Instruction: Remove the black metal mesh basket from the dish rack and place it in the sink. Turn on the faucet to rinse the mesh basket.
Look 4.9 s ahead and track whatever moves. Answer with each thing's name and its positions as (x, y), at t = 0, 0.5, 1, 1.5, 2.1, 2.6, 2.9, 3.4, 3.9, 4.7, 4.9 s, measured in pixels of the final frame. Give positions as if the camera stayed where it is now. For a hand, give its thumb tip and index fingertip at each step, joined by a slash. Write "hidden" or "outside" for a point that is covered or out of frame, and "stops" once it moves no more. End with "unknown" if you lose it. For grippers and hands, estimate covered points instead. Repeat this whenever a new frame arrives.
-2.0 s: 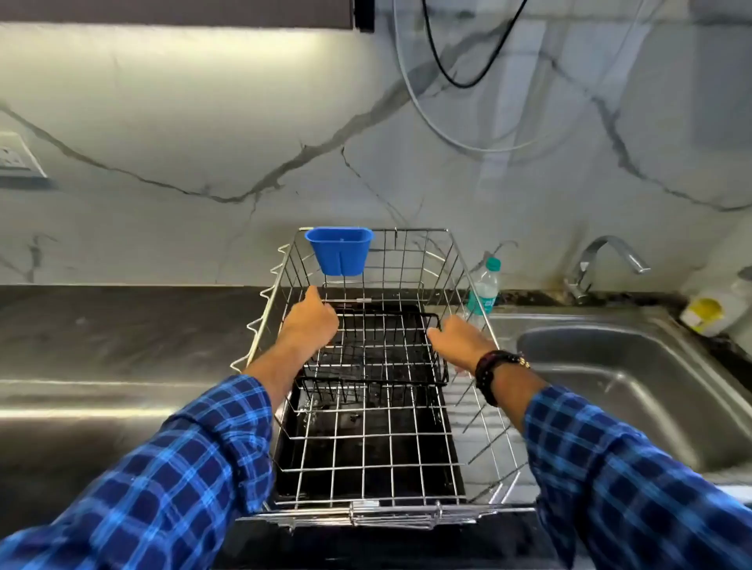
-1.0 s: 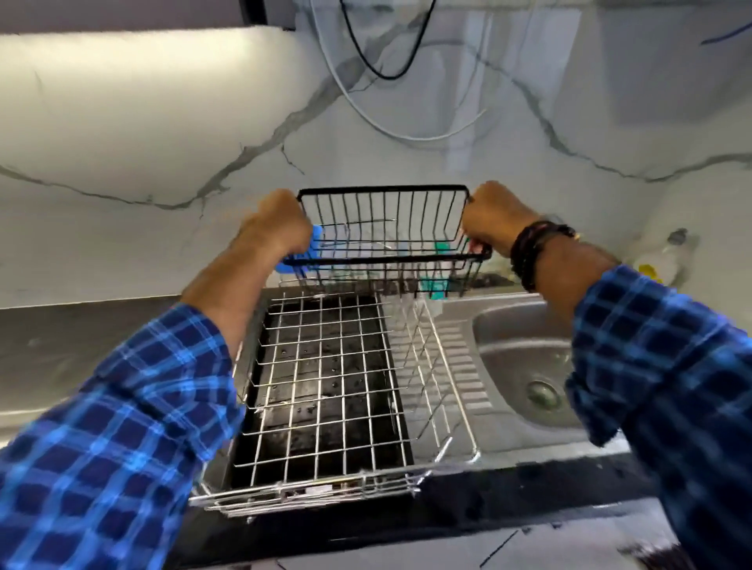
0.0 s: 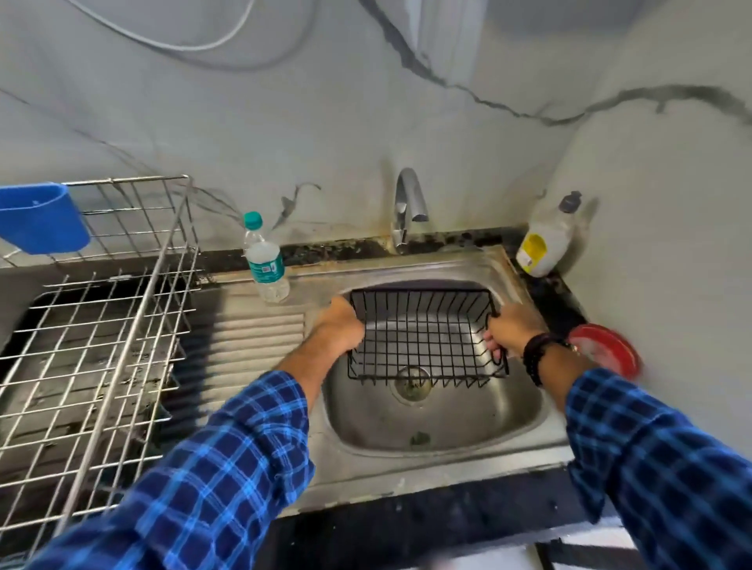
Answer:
black wire mesh basket: (424, 336) (424, 358) (422, 353) (422, 353) (422, 353) (422, 353) (423, 352) (413, 333) (420, 325) (443, 300) (448, 295)
left hand: (351, 338)/(347, 320) (361, 359)/(360, 346) (371, 367)/(368, 349) (384, 268)/(388, 244) (382, 248)/(390, 253) (363, 365)/(363, 369) (372, 378)/(372, 377) (363, 365)/(370, 366) (364, 346)/(374, 345) (368, 312)/(387, 323) (372, 303)/(390, 312)
right hand: (496, 326)/(490, 335) (473, 353)/(471, 353) (461, 302)/(461, 295) (459, 306)/(451, 304) (463, 352)/(452, 349) (577, 332)/(571, 326) (618, 358)/(623, 349) (541, 415)/(527, 406) (467, 349)/(474, 337) (495, 285)/(491, 293) (501, 289)/(497, 288)

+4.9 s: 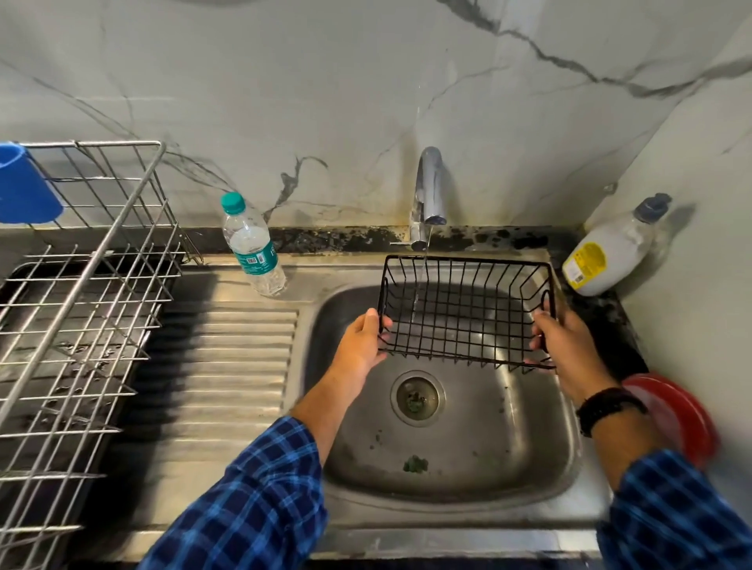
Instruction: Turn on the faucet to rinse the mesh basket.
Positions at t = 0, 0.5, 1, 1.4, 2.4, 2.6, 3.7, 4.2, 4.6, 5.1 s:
black wire mesh basket: (466, 313) (487, 304) (476, 311) (427, 317) (390, 307) (409, 306) (392, 309) (426, 303) (434, 299) (439, 301)
left hand: (374, 312)/(394, 325) (397, 326)/(408, 313) (399, 318)/(406, 321) (339, 303)/(357, 315) (299, 290)/(306, 290) (318, 293)/(338, 293) (294, 276)/(323, 299) (338, 271)/(358, 291) (344, 287)/(359, 303) (352, 286)/(364, 296)
right hand: (537, 312)/(532, 311) (548, 314)/(577, 270) (534, 319)/(556, 277) (500, 312)/(494, 296) (456, 305)/(462, 291) (472, 295)/(482, 277) (451, 269)/(449, 273) (501, 274)/(485, 283) (428, 297)/(425, 309) (444, 284)/(440, 286)

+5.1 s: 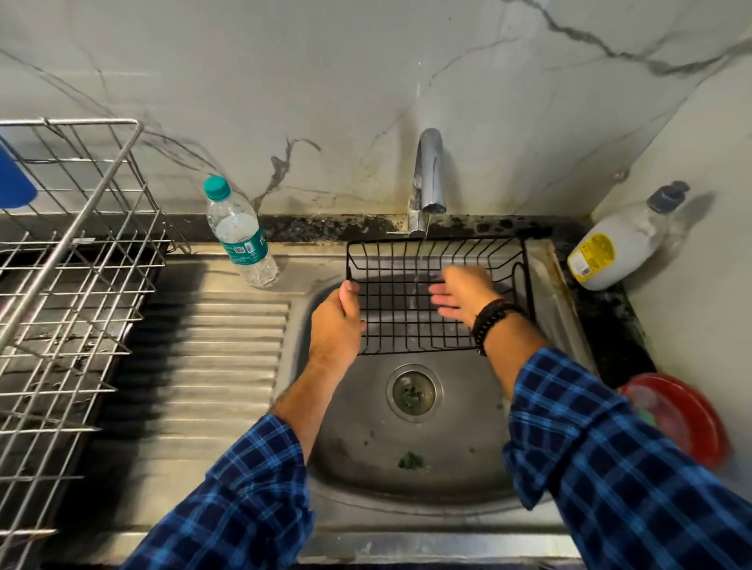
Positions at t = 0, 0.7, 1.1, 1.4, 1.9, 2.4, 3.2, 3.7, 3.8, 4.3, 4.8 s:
black wire mesh basket: (437, 295) (425, 309) (417, 313) (411, 309) (412, 301) (411, 297) (433, 287) (470, 282) (473, 281) (397, 288) (357, 279)
left hand: (345, 278)/(358, 288) (328, 290)/(349, 290) (322, 273)/(340, 295) (338, 285)/(340, 290) (349, 270)/(318, 252) (313, 256)/(348, 280) (343, 248)/(360, 261) (387, 241)/(408, 251) (387, 241)/(397, 249) (301, 248)/(325, 258) (257, 280)/(291, 281)
right hand: (443, 277)/(439, 279) (517, 231)/(484, 271) (481, 273)/(468, 258) (482, 245)/(469, 244) (471, 280)/(475, 275) (486, 272)/(487, 252) (502, 242)/(501, 262) (549, 241)/(535, 259) (552, 242)/(538, 257) (486, 251)/(466, 261) (451, 222)/(433, 231)

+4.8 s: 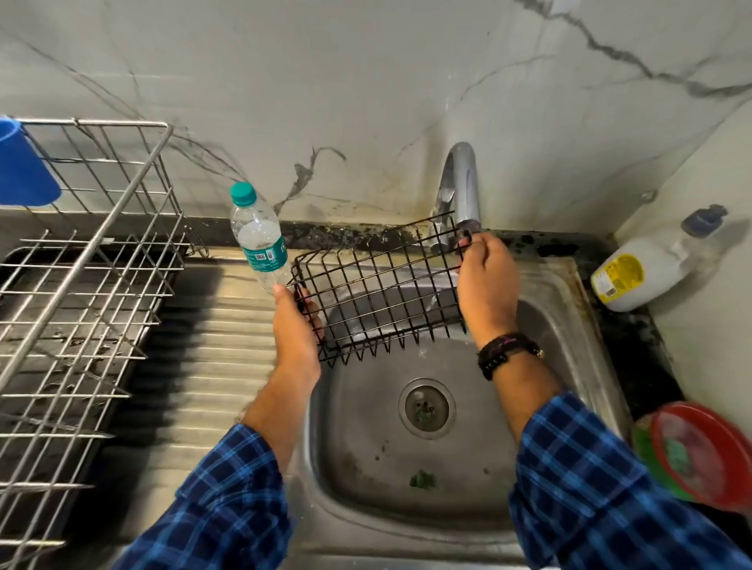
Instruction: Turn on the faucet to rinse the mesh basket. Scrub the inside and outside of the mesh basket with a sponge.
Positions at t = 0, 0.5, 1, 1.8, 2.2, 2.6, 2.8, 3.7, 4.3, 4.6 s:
black wire mesh basket: (380, 291) (384, 288) (434, 336) (464, 385) (468, 388) (495, 435) (491, 433) (465, 416) (502, 425) (495, 396)
green sponge: (678, 456) (678, 456) (678, 456) hidden hidden (501, 393) (468, 397) (504, 391) (438, 384) (407, 397)
left hand: (277, 288)/(311, 290) (270, 272)/(302, 286) (332, 280)/(369, 314) (369, 408)/(370, 398) (388, 375)/(380, 402) (411, 372)/(404, 426) (401, 378)/(396, 436) (357, 395)/(373, 428) (379, 392)/(396, 420) (367, 387)/(401, 403)
right hand: (480, 238)/(461, 245) (494, 252)/(468, 264) (503, 359)/(497, 337) (656, 427)/(664, 430) (666, 437)/(659, 433) (496, 385)/(493, 385) (470, 393)/(470, 390) (533, 380)/(521, 379) (450, 383)/(442, 374) (400, 393)/(403, 396)

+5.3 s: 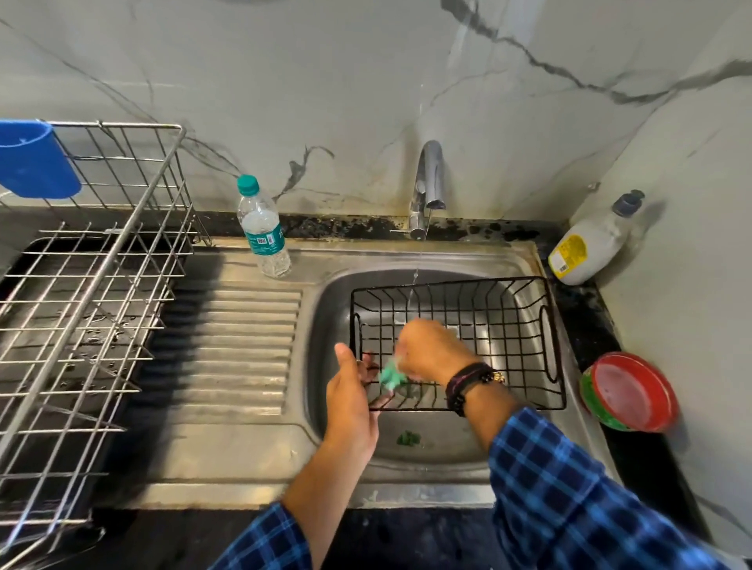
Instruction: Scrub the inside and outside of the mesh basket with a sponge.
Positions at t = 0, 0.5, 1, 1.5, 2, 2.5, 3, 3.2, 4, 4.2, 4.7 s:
black wire mesh basket: (456, 347) (456, 336) (425, 328) (421, 329) (428, 330) (429, 330) (453, 340) (413, 325) (421, 315) (419, 311) (430, 307)
green sponge: (392, 375) (377, 381) (441, 373) (427, 371) (417, 375) (443, 291) (371, 289) (417, 302) (403, 313) (399, 344) (359, 346)
left hand: (343, 344)/(381, 364) (337, 330)/(377, 345) (311, 316)/(332, 316) (317, 323)/(340, 320) (327, 318)/(348, 318) (325, 318)/(347, 324) (339, 323)/(361, 332) (312, 325)/(337, 330) (310, 323)/(332, 324) (307, 317)/(334, 321) (327, 300)/(356, 306)
right hand: (401, 357)/(401, 357) (389, 373)/(384, 374) (451, 361)/(448, 363) (436, 366)/(436, 371) (406, 361)/(403, 365) (465, 321)/(446, 292) (383, 313)/(370, 302) (439, 312)/(427, 311) (410, 315)/(404, 315) (402, 340)/(399, 338) (366, 337)/(359, 335)

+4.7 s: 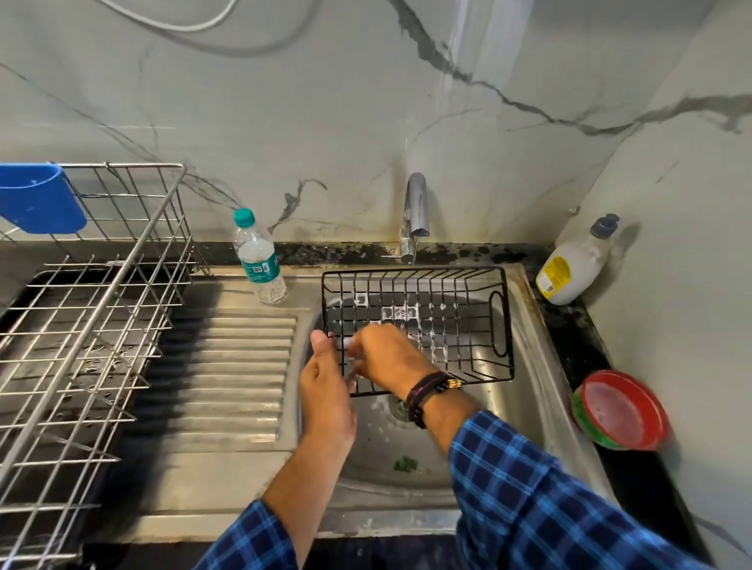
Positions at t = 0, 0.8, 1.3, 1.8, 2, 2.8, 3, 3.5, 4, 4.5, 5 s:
black wire mesh basket: (417, 329) (425, 338) (445, 341) (418, 313) (409, 324) (405, 325) (397, 317) (420, 322) (442, 345) (457, 343) (443, 337)
green sponge: (351, 369) (378, 383) hidden hidden hidden hidden hidden hidden (458, 304) (361, 317) (433, 292)
left hand: (317, 324)/(346, 330) (304, 345)/(348, 345) (324, 364)/(366, 377) (319, 356)/(357, 376) (296, 345)/(331, 337) (324, 311)/(323, 298) (313, 307)/(306, 289) (344, 302)/(349, 292) (347, 331)/(356, 340) (351, 351)/(392, 380) (337, 349)/(371, 356)
right hand: (357, 360)/(351, 358) (384, 384)/(379, 377) (368, 328)/(358, 326) (354, 357)/(360, 351) (414, 343)/(415, 340) (481, 343)/(467, 334) (467, 371)/(449, 369) (477, 334)/(465, 330) (461, 305)/(464, 300) (372, 308)/(364, 311) (428, 300)/(433, 290)

